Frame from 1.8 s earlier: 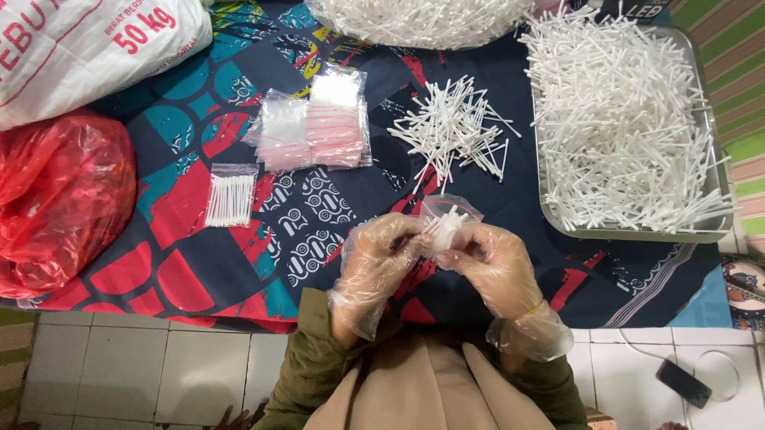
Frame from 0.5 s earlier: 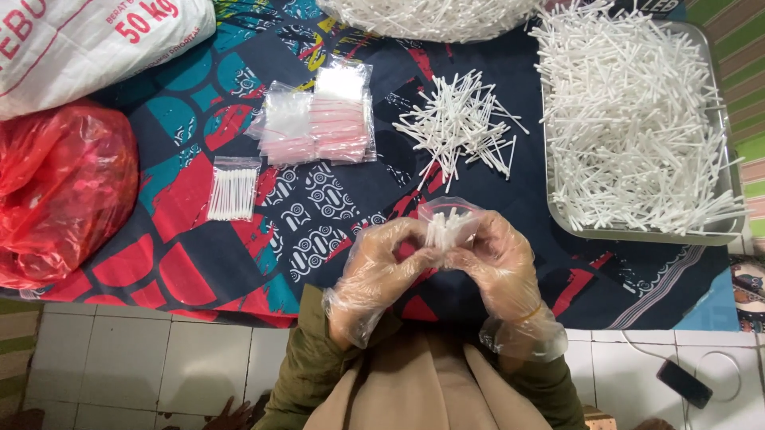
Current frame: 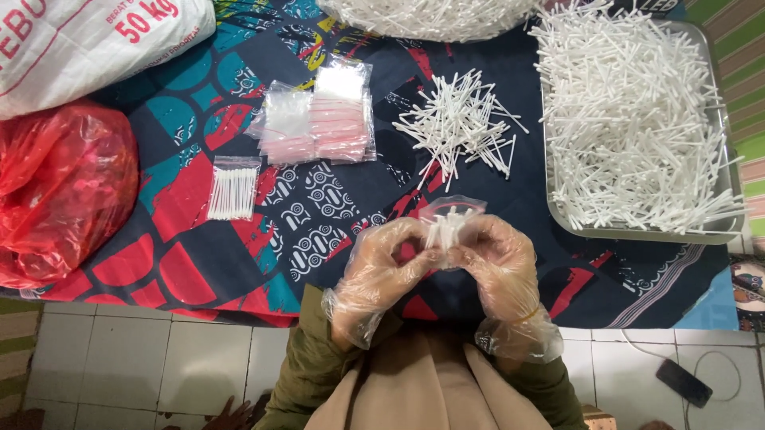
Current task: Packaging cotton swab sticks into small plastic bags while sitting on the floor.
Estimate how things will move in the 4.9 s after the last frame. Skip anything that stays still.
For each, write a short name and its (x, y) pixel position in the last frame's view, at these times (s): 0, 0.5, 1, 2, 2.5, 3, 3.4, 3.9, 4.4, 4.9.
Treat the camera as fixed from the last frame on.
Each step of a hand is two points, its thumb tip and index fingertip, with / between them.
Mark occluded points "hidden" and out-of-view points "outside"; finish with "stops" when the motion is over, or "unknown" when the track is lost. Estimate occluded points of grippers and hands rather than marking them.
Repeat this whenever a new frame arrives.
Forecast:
left hand: (440, 256)/(433, 248) (442, 258)/(438, 252) (441, 251)/(435, 255) (438, 259)/(431, 263) (441, 251)/(435, 250) (435, 258)/(443, 247) (440, 247)/(440, 240) (443, 252)/(440, 244) (436, 251)/(446, 238) (447, 251)/(449, 245)
right hand: (440, 253)/(457, 244) (444, 246)/(450, 245) (445, 237)/(442, 237) (447, 254)/(443, 250) (446, 261)/(447, 253) (455, 258)/(443, 247) (428, 243)/(441, 234) (434, 239)/(441, 234) (441, 239)/(454, 236) (448, 229)/(459, 215)

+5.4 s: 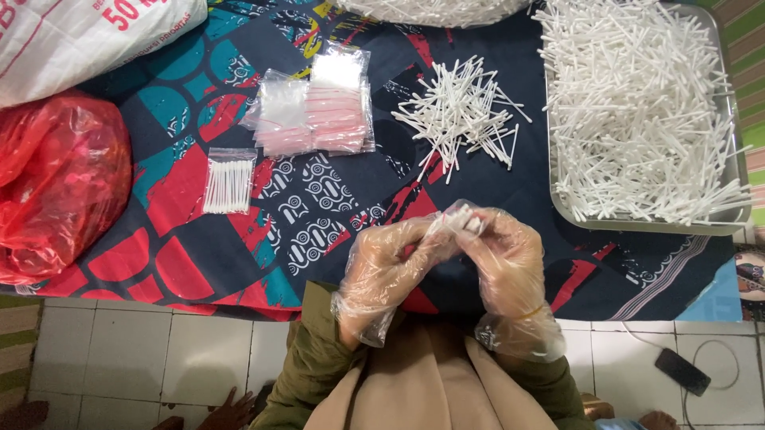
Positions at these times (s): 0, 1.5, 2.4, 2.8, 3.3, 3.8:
small zip bag of cotton swabs: (454, 225) (439, 241) (434, 249) (439, 251) (439, 264) (437, 265)
left hand: (441, 241)/(448, 240) (440, 252)/(450, 248) (435, 246)/(443, 240) (438, 245)/(444, 245) (443, 245)/(447, 257) (442, 244)/(434, 266)
right hand: (445, 231)/(457, 225) (460, 246)/(458, 242) (458, 244)/(454, 242) (458, 243)/(455, 234) (441, 243)/(433, 230) (442, 245)/(428, 235)

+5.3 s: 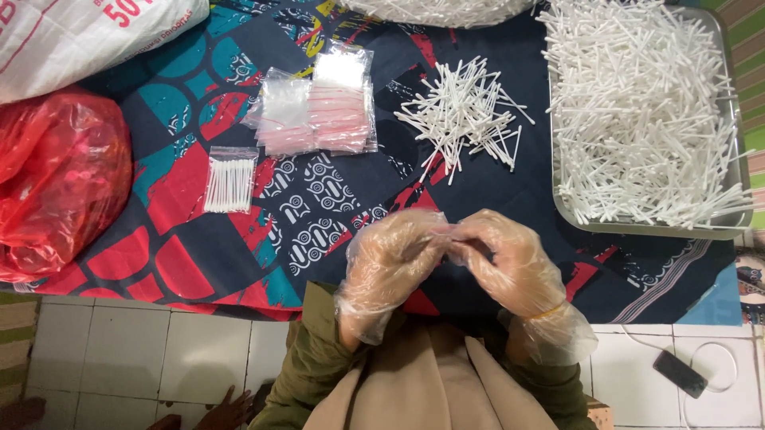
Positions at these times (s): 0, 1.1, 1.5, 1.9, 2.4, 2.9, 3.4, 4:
small zip bag of cotton swabs: (445, 240) (448, 242) (440, 241) (447, 246) (444, 241) (448, 236) (446, 227) (437, 216)
left hand: (449, 244)/(449, 234) (454, 237)/(452, 233) (437, 230)/(433, 225) (458, 243)/(451, 235) (456, 241)/(456, 231) (459, 231)/(463, 244) (437, 227)/(440, 246) (440, 226)/(433, 232)
right hand: (453, 244)/(448, 238) (464, 237)/(470, 235) (461, 238)/(475, 234) (461, 236)/(460, 233) (455, 233)/(456, 237) (454, 230)/(437, 234) (450, 221)/(441, 232) (428, 237)/(435, 226)

